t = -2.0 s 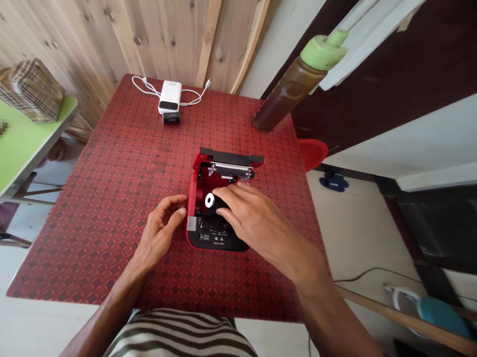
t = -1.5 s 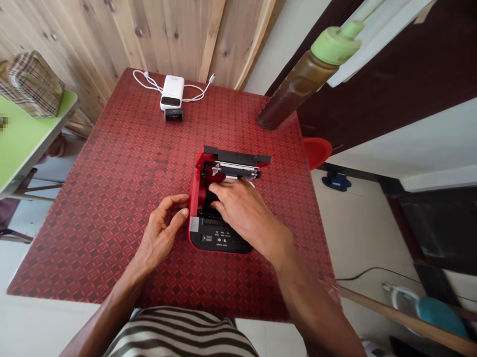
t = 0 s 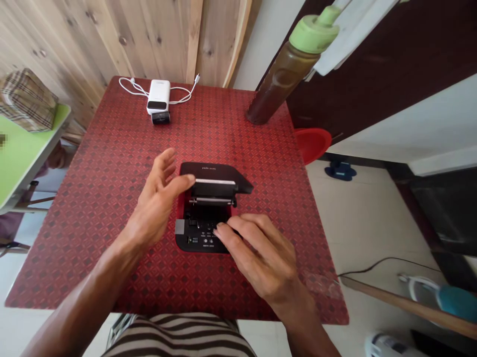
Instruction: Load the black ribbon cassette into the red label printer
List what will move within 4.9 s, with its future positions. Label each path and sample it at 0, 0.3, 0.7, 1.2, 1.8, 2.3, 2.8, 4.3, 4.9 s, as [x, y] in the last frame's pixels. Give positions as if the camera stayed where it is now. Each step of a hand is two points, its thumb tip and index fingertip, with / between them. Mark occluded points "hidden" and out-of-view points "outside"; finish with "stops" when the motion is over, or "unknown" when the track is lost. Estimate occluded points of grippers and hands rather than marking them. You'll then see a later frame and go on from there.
black ribbon roll with white core: [207, 211] [207, 211] [207, 211] [207, 211] [207, 211] [207, 211] [207, 211] [204, 200] [247, 221]
left hand: [191, 176]/[177, 151] [192, 205]/[181, 177] [192, 206]/[183, 178] [181, 209]/[177, 189] [182, 219]/[180, 194] [183, 217]/[182, 192] [183, 223]/[178, 195] [188, 187]/[188, 173] [189, 186]/[189, 173]
right hand: [226, 228]/[216, 229] [225, 230]/[212, 230] [223, 229]/[215, 216] [233, 240]/[239, 214] [214, 250]/[228, 216] [213, 249]/[229, 216] [211, 250]/[226, 216] [208, 201]/[201, 205] [244, 225]/[241, 215]

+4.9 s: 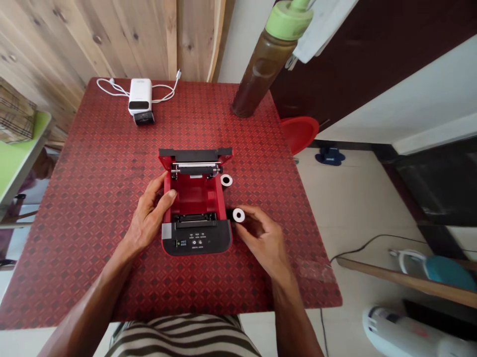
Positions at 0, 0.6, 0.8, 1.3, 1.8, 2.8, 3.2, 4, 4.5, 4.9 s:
black ribbon roll with white core: [226, 181] [226, 181] [226, 181] [264, 175] [229, 212] [192, 198] [192, 200] [192, 206] stops
left hand: [175, 188]/[176, 174] [176, 188]/[177, 175] [175, 188]/[177, 175] [176, 190]/[177, 178] [176, 191]/[176, 175] [163, 186]/[170, 176] [163, 187]/[173, 180] [155, 182]/[161, 176] [160, 194]/[162, 180] [173, 202]/[165, 182]
right hand: [235, 221]/[232, 211] [248, 215]/[240, 200] [234, 195]/[231, 180] [252, 184]/[253, 167] [221, 222]/[222, 197] [193, 201]/[184, 198] [188, 202]/[187, 203] [204, 214]/[209, 236] [208, 203]/[203, 220] [209, 230]/[198, 237]

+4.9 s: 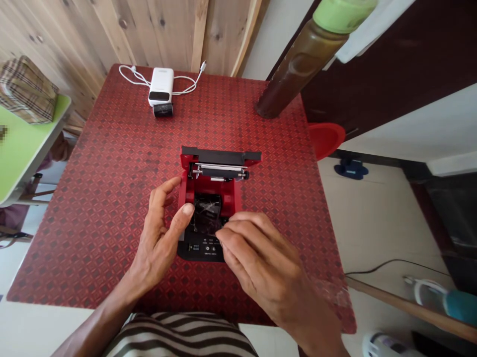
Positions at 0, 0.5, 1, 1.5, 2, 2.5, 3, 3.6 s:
left hand: [188, 202]/[181, 179] [200, 227]/[182, 188] [200, 227]/[182, 189] [200, 227]/[181, 189] [192, 205]/[178, 179] [190, 205]/[181, 183] [184, 225]/[180, 194] [183, 225]/[179, 193]
right hand: [225, 236]/[212, 242] [233, 235]/[222, 229] [247, 185]/[245, 150] [237, 223]/[225, 216] [236, 234]/[222, 221] [240, 238]/[227, 220] [248, 243]/[241, 227] [248, 244]/[240, 226]

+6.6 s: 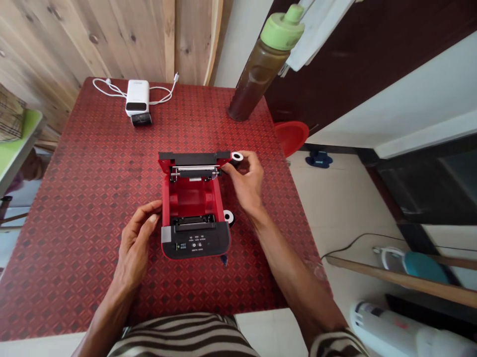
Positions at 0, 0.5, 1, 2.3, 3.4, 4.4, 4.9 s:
black ribbon roll with white core: [228, 217] [228, 217] [228, 217] [192, 203] stops
black ribbon roll with white core: [236, 161] [223, 182] stops
left hand: [157, 213]/[162, 204] [158, 214]/[163, 205] [160, 213]/[164, 204] [159, 215]/[164, 207] [157, 213]/[161, 206] [148, 151]/[163, 156] [168, 207]/[162, 178]
right hand: [222, 163]/[230, 160] [214, 190]/[215, 183] [237, 209]/[232, 198] [201, 206]/[187, 209] [200, 224]/[191, 229] [216, 224]/[206, 233] [216, 231]/[202, 236]

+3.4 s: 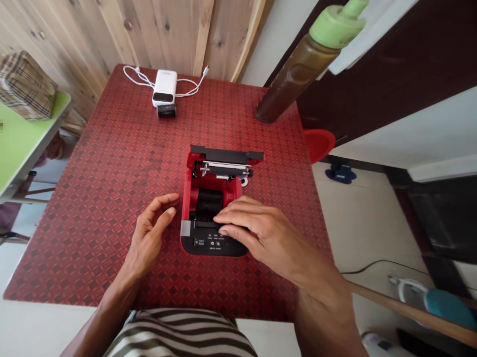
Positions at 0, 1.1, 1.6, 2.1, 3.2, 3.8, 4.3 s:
left hand: [176, 205]/[178, 198] [178, 142]/[189, 148] [191, 201]/[185, 171] [195, 211]/[187, 179] [184, 219]/[183, 192] [188, 220]/[188, 192] [186, 224]/[187, 193]
right hand: [220, 223]/[210, 226] [238, 225]/[228, 233] [237, 233]/[223, 235] [234, 229]/[231, 219] [240, 244]/[248, 220] stops

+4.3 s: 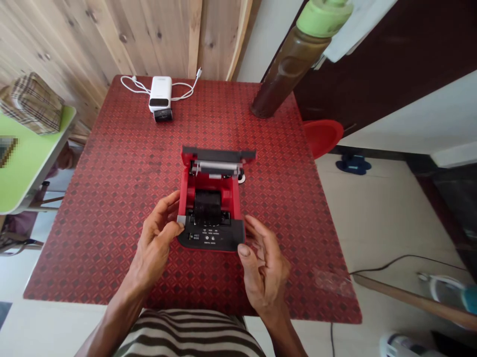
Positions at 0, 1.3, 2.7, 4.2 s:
black ribbon roll with white core: [208, 203] [203, 196] [244, 226] hidden
black ribbon roll with white core: [241, 178] [241, 178] [241, 178] [277, 201]
left hand: [184, 223]/[184, 193] [174, 207]/[182, 199] [177, 208]/[179, 198] [178, 209]/[181, 200]
right hand: [239, 243]/[243, 217] [207, 197]/[201, 199] [240, 231]/[237, 218] [263, 213]/[272, 192]

